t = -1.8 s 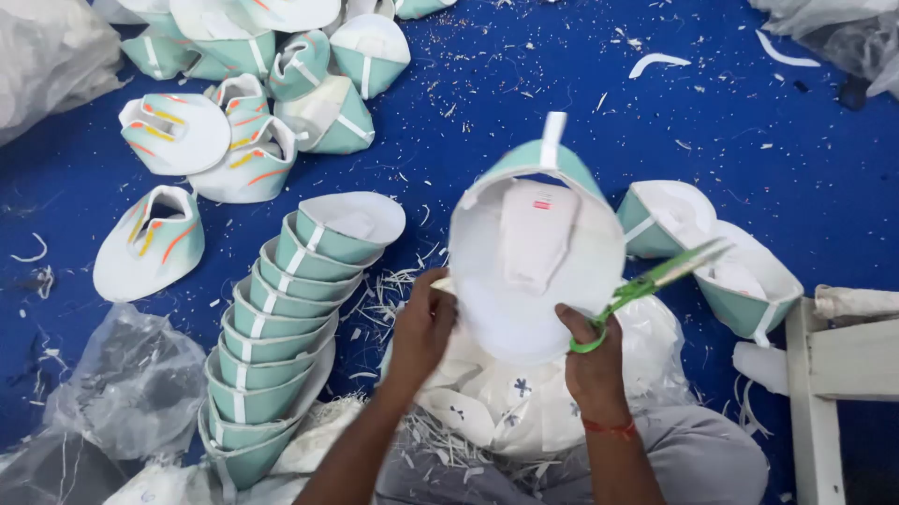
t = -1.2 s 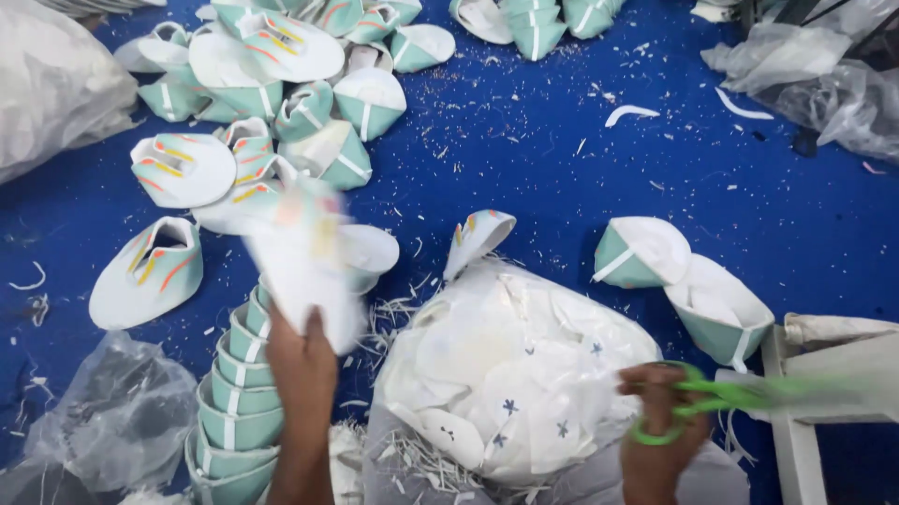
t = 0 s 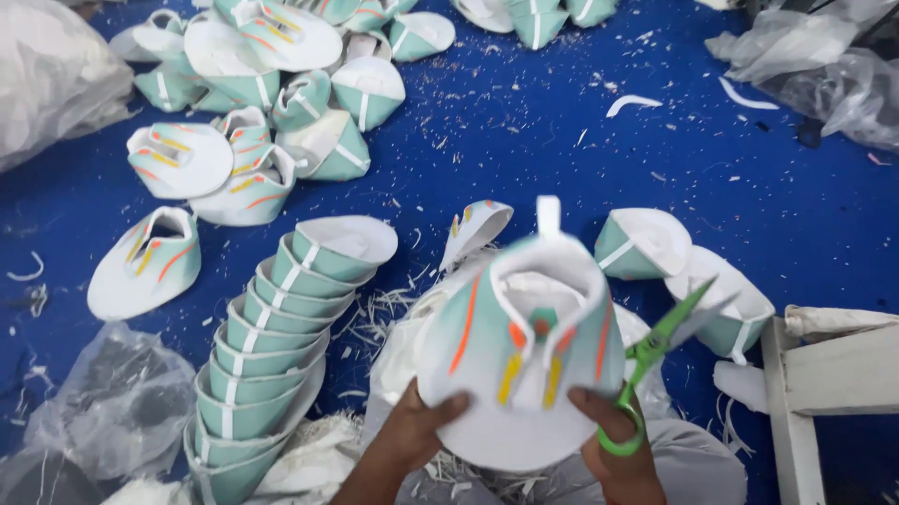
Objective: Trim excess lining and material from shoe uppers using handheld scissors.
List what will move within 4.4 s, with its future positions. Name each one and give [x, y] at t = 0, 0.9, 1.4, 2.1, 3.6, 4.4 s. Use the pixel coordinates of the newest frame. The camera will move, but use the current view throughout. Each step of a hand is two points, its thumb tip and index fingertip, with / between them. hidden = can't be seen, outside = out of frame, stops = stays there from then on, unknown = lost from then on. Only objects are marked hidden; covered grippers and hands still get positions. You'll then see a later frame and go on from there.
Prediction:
mint and white shoe upper: [523, 351] [432, 285] [452, 317] [449, 302] [449, 283] [433, 272]
green-handled scissors: [649, 351] [555, 375] [558, 388] [606, 366] [584, 353] [516, 367]
left hand: [469, 399]/[468, 365] [400, 338]/[407, 313] [407, 335]/[421, 315] [420, 340]/[429, 319] [427, 323]/[437, 313] [420, 319]/[430, 313]
right hand: [577, 400]/[579, 349] [547, 406]/[598, 418] [567, 419]/[604, 417] [568, 415]/[590, 414] [523, 375]/[545, 373] [497, 420]/[548, 409]

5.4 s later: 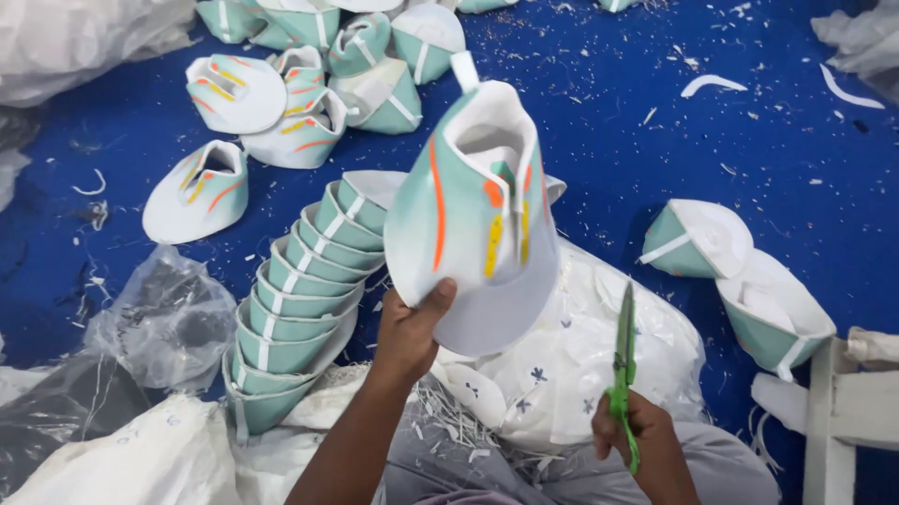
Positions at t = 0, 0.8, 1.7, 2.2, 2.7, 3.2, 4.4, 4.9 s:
mint and white shoe upper: [472, 222] [523, 256] [605, 344] [586, 296] [524, 256] [539, 262] [522, 266] [523, 238]
green-handled scissors: [624, 372] [576, 346] [774, 316] [670, 360] [619, 350] [614, 339] [603, 348] [610, 357]
left hand: [446, 286]/[451, 269] [505, 327]/[512, 317] [523, 346]/[531, 305] [540, 334]/[550, 285] [518, 321]/[500, 271] [536, 348]/[518, 292] [514, 340]/[492, 286] [500, 348]/[496, 309]
right hand: [601, 410]/[604, 422] [554, 396]/[556, 406] [756, 366]/[673, 326] [585, 381]/[591, 336] [570, 397]/[621, 371] [575, 386]/[638, 389] [576, 377]/[627, 402] [572, 403]/[611, 389]

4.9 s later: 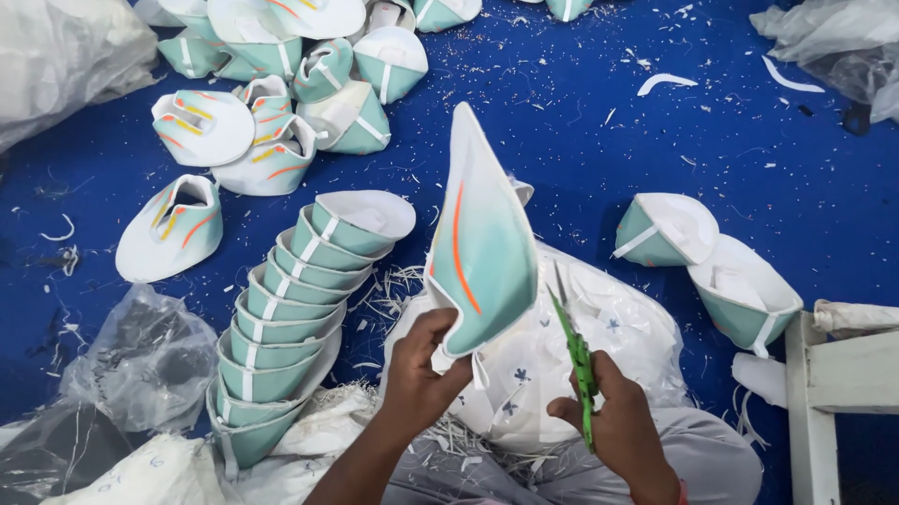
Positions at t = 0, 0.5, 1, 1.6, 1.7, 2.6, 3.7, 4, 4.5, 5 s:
mint and white shoe upper: [482, 245] [504, 265] [503, 258] [507, 273] [485, 281] [486, 300] [440, 264] [453, 273] [454, 274] [456, 292]
green-handled scissors: [579, 353] [573, 331] [578, 333] [603, 332] [617, 327] [653, 338] [533, 386] [526, 374] [530, 371] [612, 345]
left hand: [470, 356]/[462, 317] [491, 380]/[486, 346] [482, 381]/[481, 348] [474, 386]/[479, 353] [459, 371]/[451, 332] [485, 346]/[472, 288] [381, 269]/[389, 242] [429, 301]/[420, 263] [440, 313]/[420, 269] [403, 302]/[404, 269]
right hand: [547, 403]/[583, 385] [536, 382]/[587, 378] [554, 399]/[572, 384] [571, 379]/[575, 380] [586, 369]/[585, 372] [568, 358]/[593, 357] [536, 453]/[531, 423] [531, 387]/[525, 416] [503, 439]/[535, 419] [573, 386]/[571, 395]

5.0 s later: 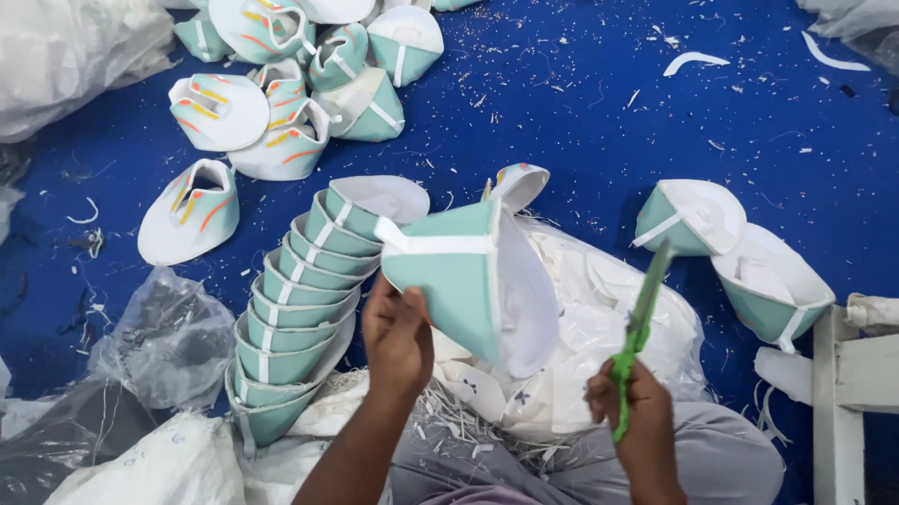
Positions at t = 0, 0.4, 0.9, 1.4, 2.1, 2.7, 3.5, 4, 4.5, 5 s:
mint and white shoe upper: [471, 281] [492, 287] [475, 262] [475, 260] [466, 260] [496, 289] [427, 244] [462, 256] [529, 323] [571, 275]
green-handled scissors: [635, 337] [639, 349] [543, 371] [590, 361] [674, 363] [697, 358] [541, 407] [578, 378] [675, 355] [697, 348]
left hand: [416, 291]/[418, 256] [399, 239]/[423, 250] [421, 255]/[435, 235] [413, 258]/[429, 236] [437, 253]/[435, 237] [474, 279]/[461, 255] [365, 234]/[373, 203] [364, 244]/[382, 214] [432, 217]/[475, 219] [511, 325]/[515, 280]
right hand: [592, 378]/[590, 387] [586, 378]/[610, 370] [510, 442]/[550, 401] [546, 400]/[559, 404] [600, 368]/[621, 369] [596, 354]/[627, 357] [558, 413]/[551, 451] [559, 445]/[562, 444] [590, 384]/[588, 345] [606, 364]/[616, 329]

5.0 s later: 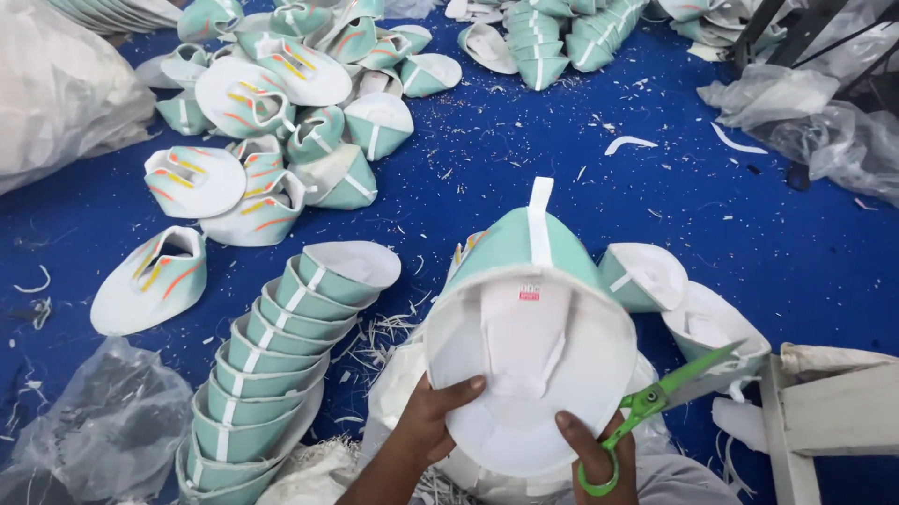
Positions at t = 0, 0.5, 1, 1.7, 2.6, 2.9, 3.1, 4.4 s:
mint and white shoe upper: [531, 337] [470, 277] [485, 286] [496, 292] [456, 282] [504, 291] [508, 292] [503, 339]
green-handled scissors: [646, 401] [560, 410] [554, 396] [546, 405] [544, 440] [516, 432] [501, 428] [541, 385]
left hand: [480, 384]/[482, 344] [438, 347]/[437, 312] [452, 358]/[446, 324] [457, 363]/[459, 341] [414, 332]/[421, 310] [451, 352]/[454, 332] [460, 359]/[459, 332] [447, 362]/[453, 337]
right hand: [569, 422]/[575, 388] [533, 446]/[569, 450] [534, 439]/[591, 440] [531, 449]/[588, 446] [541, 474]/[578, 470] [524, 480]/[529, 498] [503, 476]/[510, 492] [525, 432]/[576, 407]

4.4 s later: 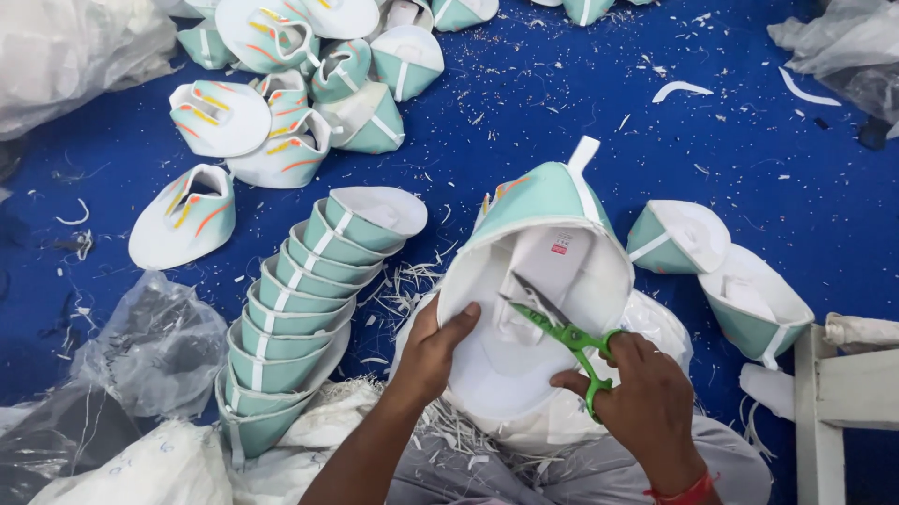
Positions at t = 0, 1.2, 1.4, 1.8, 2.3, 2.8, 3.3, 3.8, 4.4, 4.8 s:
mint and white shoe upper: [534, 288] [544, 291] [545, 284] [537, 284] [489, 258] [533, 319] [481, 402] [472, 385] [453, 383] [492, 392]
green-handled scissors: [572, 337] [568, 336] [561, 342] [549, 345] [607, 346] [652, 315] [564, 369] [564, 377] [576, 367] [562, 374]
left hand: [474, 309]/[480, 282] [488, 321]/[490, 287] [498, 325]/[492, 278] [487, 318]/[482, 282] [433, 297]/[440, 273] [416, 324]/[479, 312] [455, 285]/[483, 275] [457, 299]/[474, 290] [427, 373]/[437, 359] [479, 308]/[483, 298]
right hand: [552, 382]/[607, 361] [551, 384]/[606, 377] [542, 393]/[595, 392] [533, 402]/[571, 405] [568, 398]/[593, 396] [587, 350]/[591, 327] [550, 426]/[541, 413] [564, 442]/[587, 396] [557, 421]/[577, 422] [561, 428]/[573, 405]

